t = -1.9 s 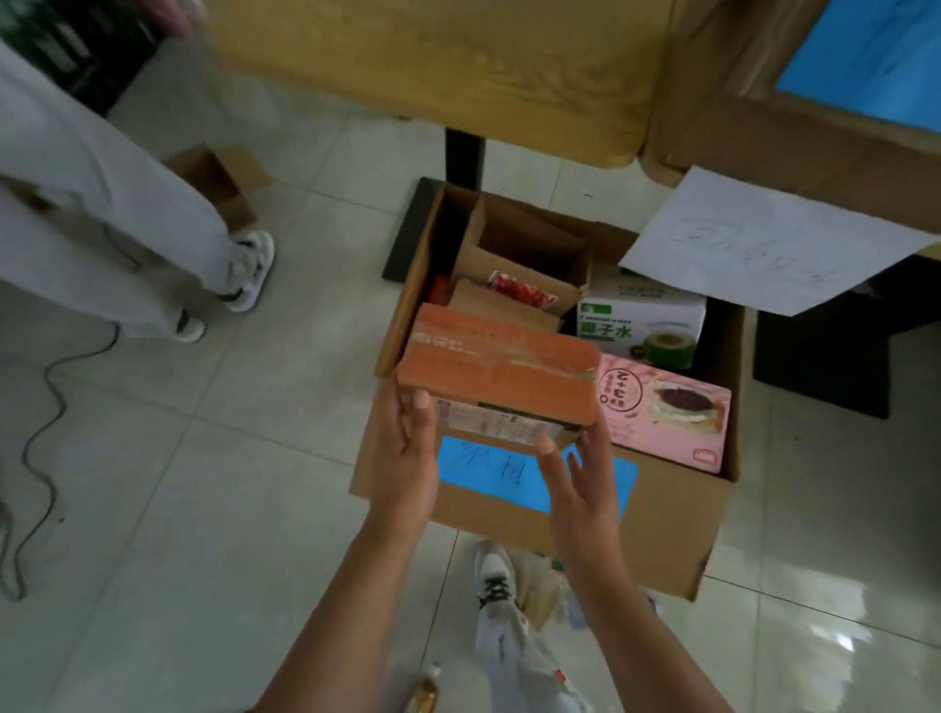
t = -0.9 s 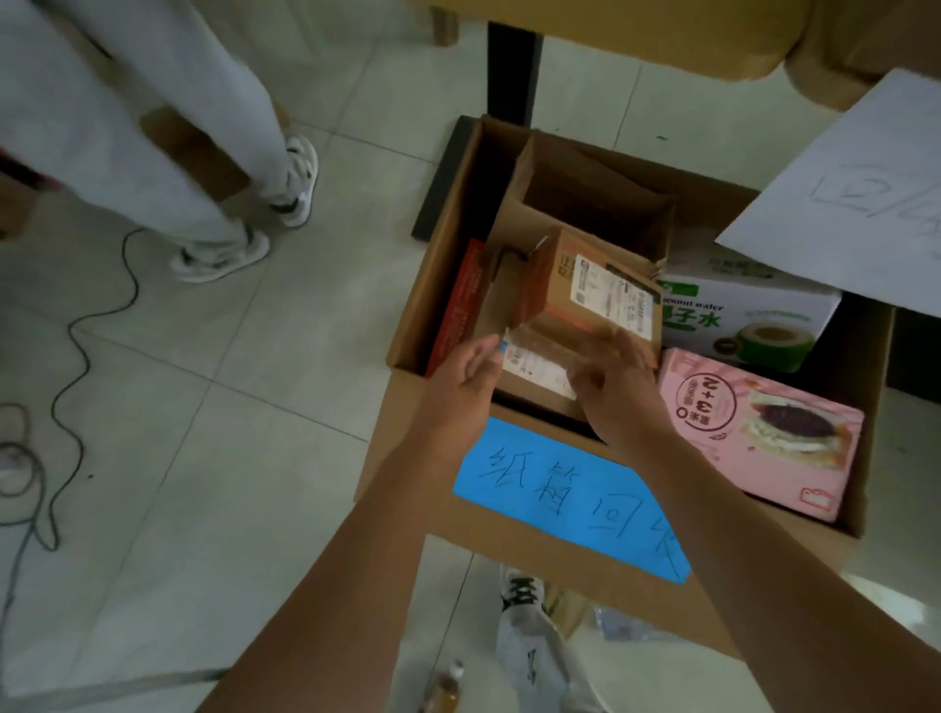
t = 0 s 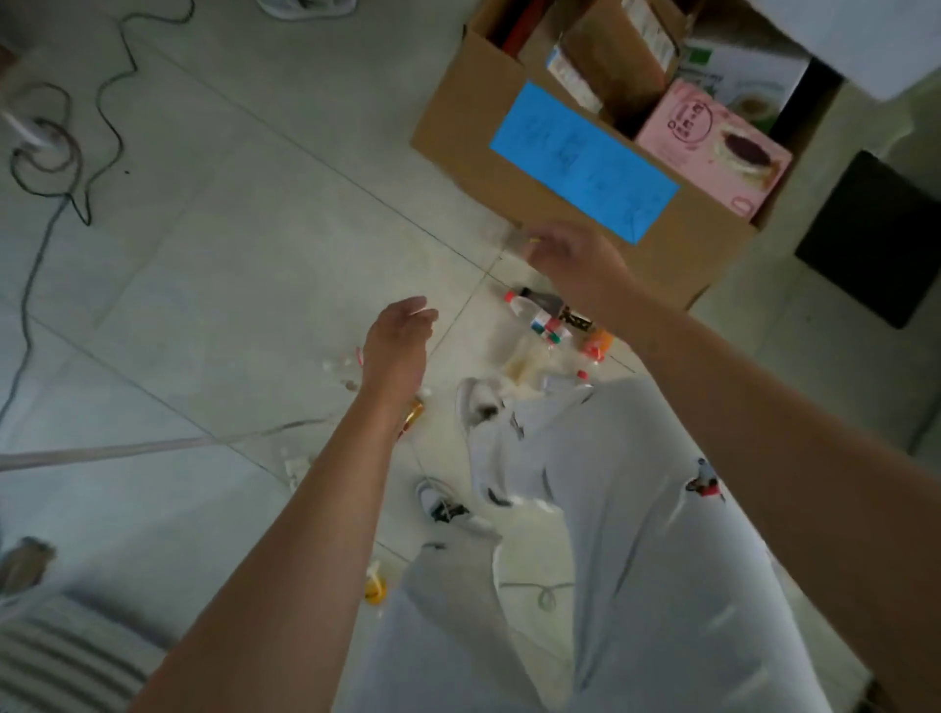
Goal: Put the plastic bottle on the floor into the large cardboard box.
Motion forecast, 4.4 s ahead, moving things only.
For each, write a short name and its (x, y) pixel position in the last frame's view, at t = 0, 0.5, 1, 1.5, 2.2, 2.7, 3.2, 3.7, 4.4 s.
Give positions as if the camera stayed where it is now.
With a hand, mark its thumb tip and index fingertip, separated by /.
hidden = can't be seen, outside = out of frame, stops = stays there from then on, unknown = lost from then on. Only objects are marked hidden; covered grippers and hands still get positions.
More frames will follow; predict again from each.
clear bottle with green and white label: (626, 525) (626, 525) (626, 525) (626, 525) (615, 497) (683, 406) hidden hidden outside
left hand: (429, 320)/(430, 303) (498, 448)/(499, 437) (573, 505)/(568, 495) (582, 506)/(576, 498) (589, 515)/(583, 493) (688, 421)/(658, 408) unknown
right hand: (527, 246)/(522, 234) (601, 415)/(598, 404) (649, 438)/(643, 427) (633, 503)/(644, 488) (599, 489)/(607, 462) (658, 422)/(652, 347) unknown

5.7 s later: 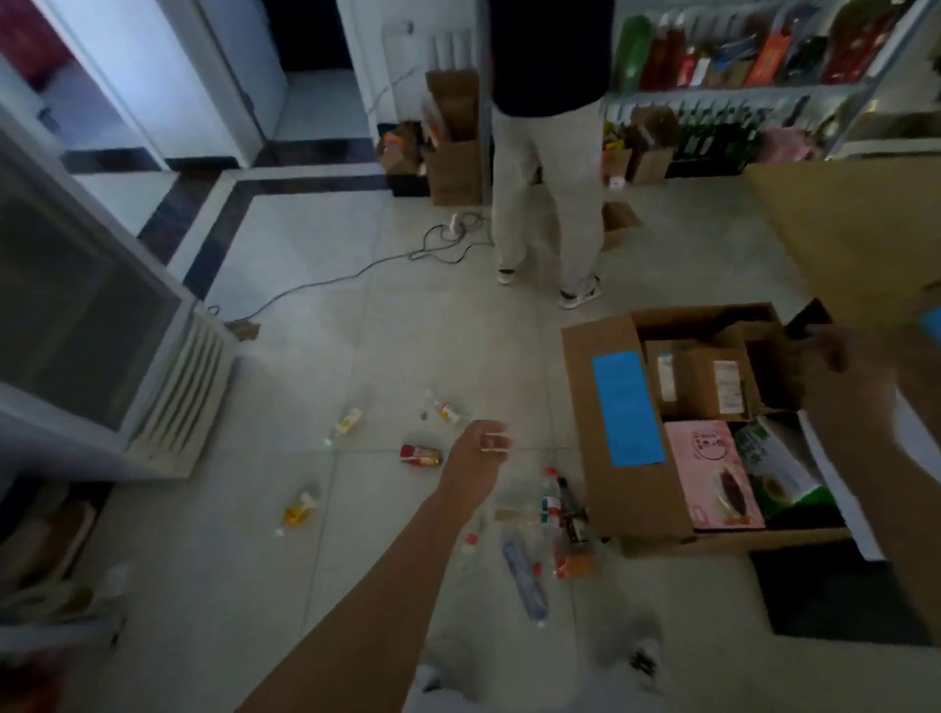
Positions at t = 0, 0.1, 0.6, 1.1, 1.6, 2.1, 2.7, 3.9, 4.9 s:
clear bottle with red and white label and white cap: (470, 542) (470, 542) (470, 542) (470, 542) (472, 535) (481, 472) (767, 337) outside hidden
left hand: (490, 463)/(503, 437) (450, 470)/(465, 455) (411, 574)/(413, 551) (465, 584)/(462, 567) (458, 570)/(459, 551) (477, 515)/(457, 491) (596, 393)/(591, 371) outside outside
right hand: (814, 354)/(809, 340) (659, 388)/(654, 376) (496, 530)/(496, 522) (478, 543)/(483, 541) (458, 534)/(477, 527) (464, 484)/(487, 462) (728, 340)/(780, 310) outside outside

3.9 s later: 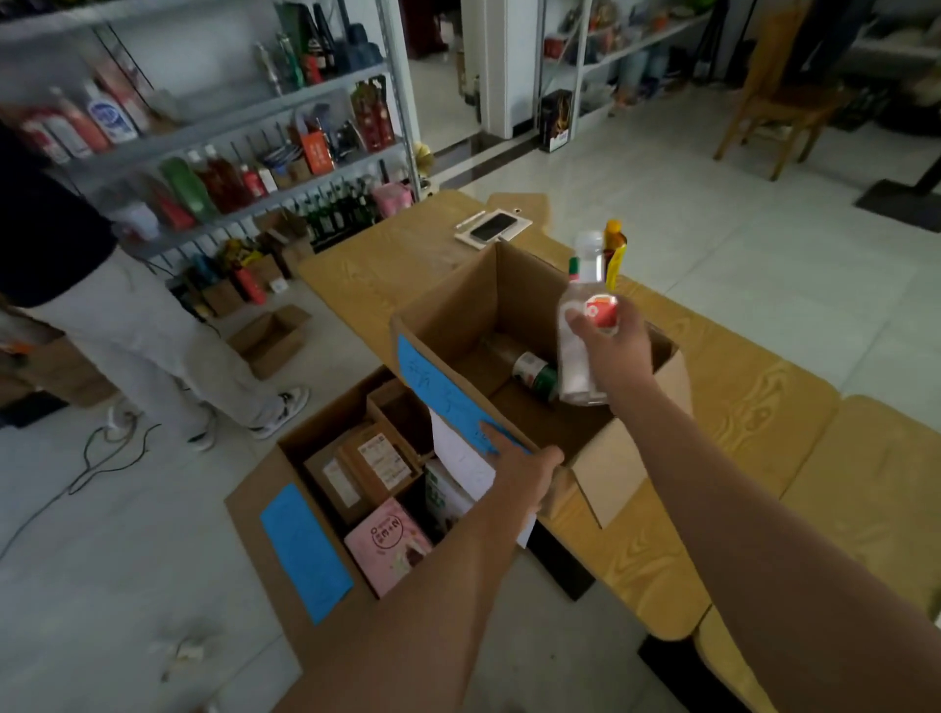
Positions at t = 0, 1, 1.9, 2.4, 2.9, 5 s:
bluish Ganten water bottle: outside outside outside outside outside (273, 481)
left hand: (559, 453)/(484, 423) (485, 516)/(440, 465) outside outside outside (175, 509)/(211, 505)
right hand: (568, 310)/(604, 293) (495, 403)/(492, 409) outside outside outside (299, 473)/(268, 451)

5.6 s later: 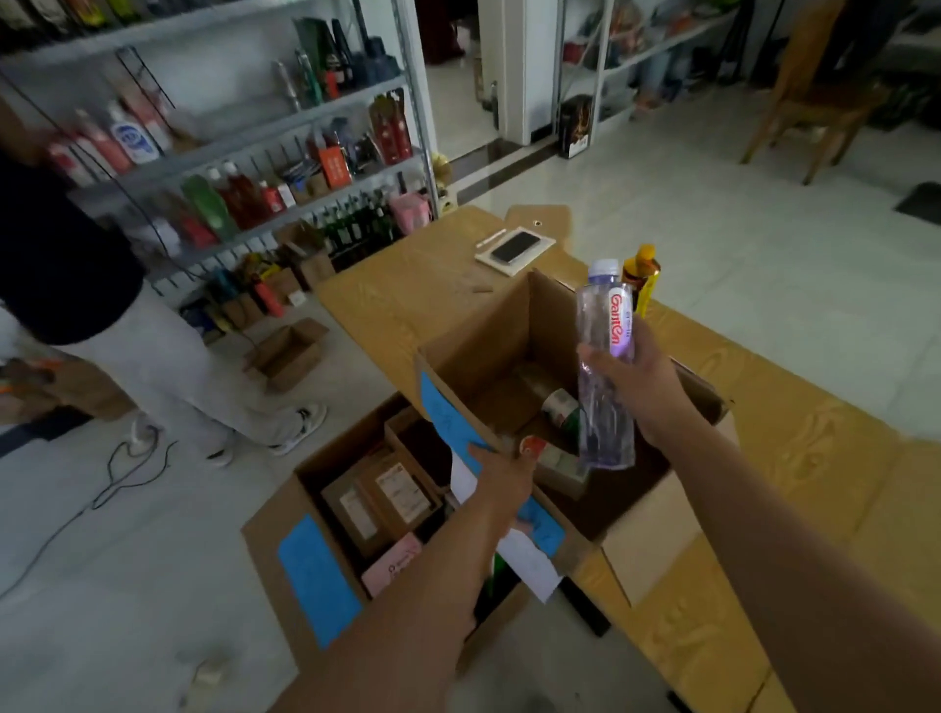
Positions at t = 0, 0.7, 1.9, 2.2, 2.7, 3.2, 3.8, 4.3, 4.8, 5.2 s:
bluish Ganten water bottle: (606, 368) (546, 445) hidden hidden hidden hidden hidden hidden hidden hidden
clear bottle with black label and black cap: (386, 685) (386, 685) (386, 685) (386, 685) (386, 685) (386, 685) (386, 678) (281, 711) outside outside
left hand: (535, 446)/(472, 444) (522, 460)/(463, 443) outside outside outside outside outside outside outside outside
right hand: (581, 346)/(609, 315) (548, 437)/(552, 434) (245, 661)/(234, 635) outside outside (380, 711)/(394, 699) (389, 707)/(401, 684) outside outside outside

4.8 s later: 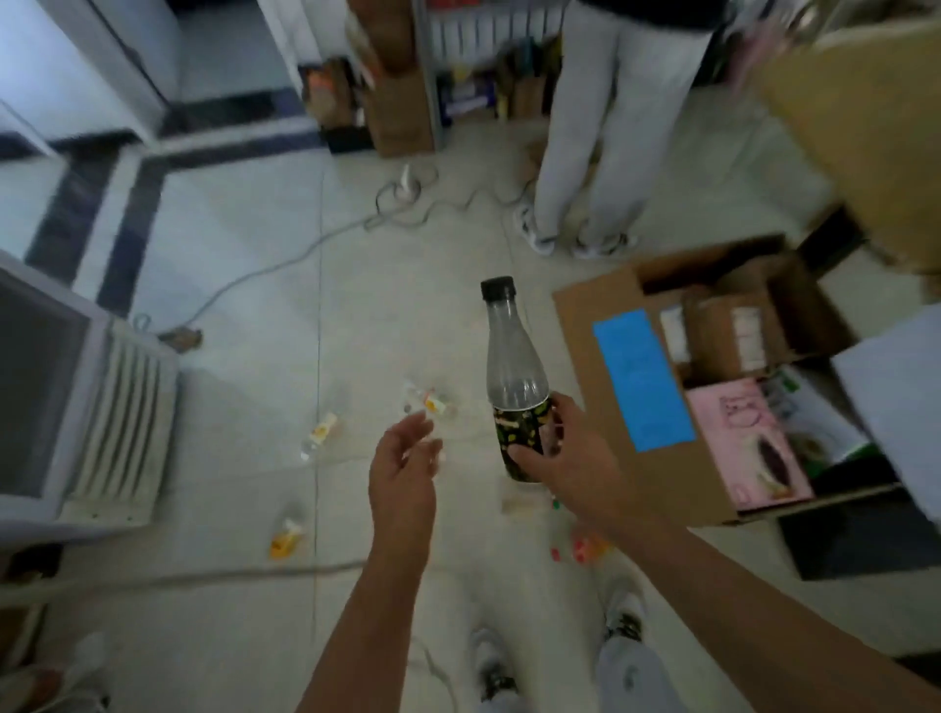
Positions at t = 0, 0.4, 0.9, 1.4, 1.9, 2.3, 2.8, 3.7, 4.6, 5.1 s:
clear bottle with black label and black cap: (516, 382) outside outside outside outside outside outside stops
left hand: (431, 447)/(430, 417) (642, 229)/(640, 178) outside outside outside outside outside (567, 418)/(573, 464) (517, 565)/(519, 554) (527, 566)/(528, 557)
right hand: (508, 447)/(533, 393) (883, 285)/outside outside outside outside outside outside (736, 408)/(729, 383) (554, 543)/(567, 533) (548, 543)/(566, 530)

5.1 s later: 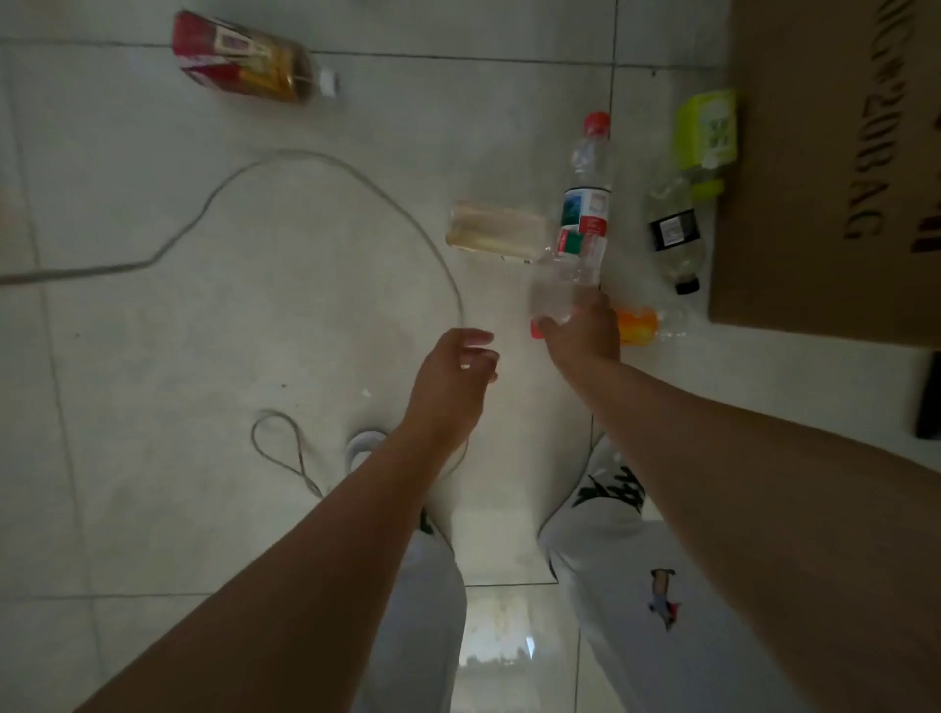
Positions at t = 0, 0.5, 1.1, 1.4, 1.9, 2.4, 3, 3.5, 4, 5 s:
orange-label soda bottle with red cap: (620, 325) (616, 347) (537, 324) (746, 31) hidden hidden hidden hidden hidden hidden
left hand: (485, 359)/(494, 342) (464, 351)/(475, 335) (464, 365)/(479, 344) unknown
right hand: (539, 315)/(584, 296) (532, 356)/(567, 313) (522, 360)/(551, 307) (594, 158)/outside unknown

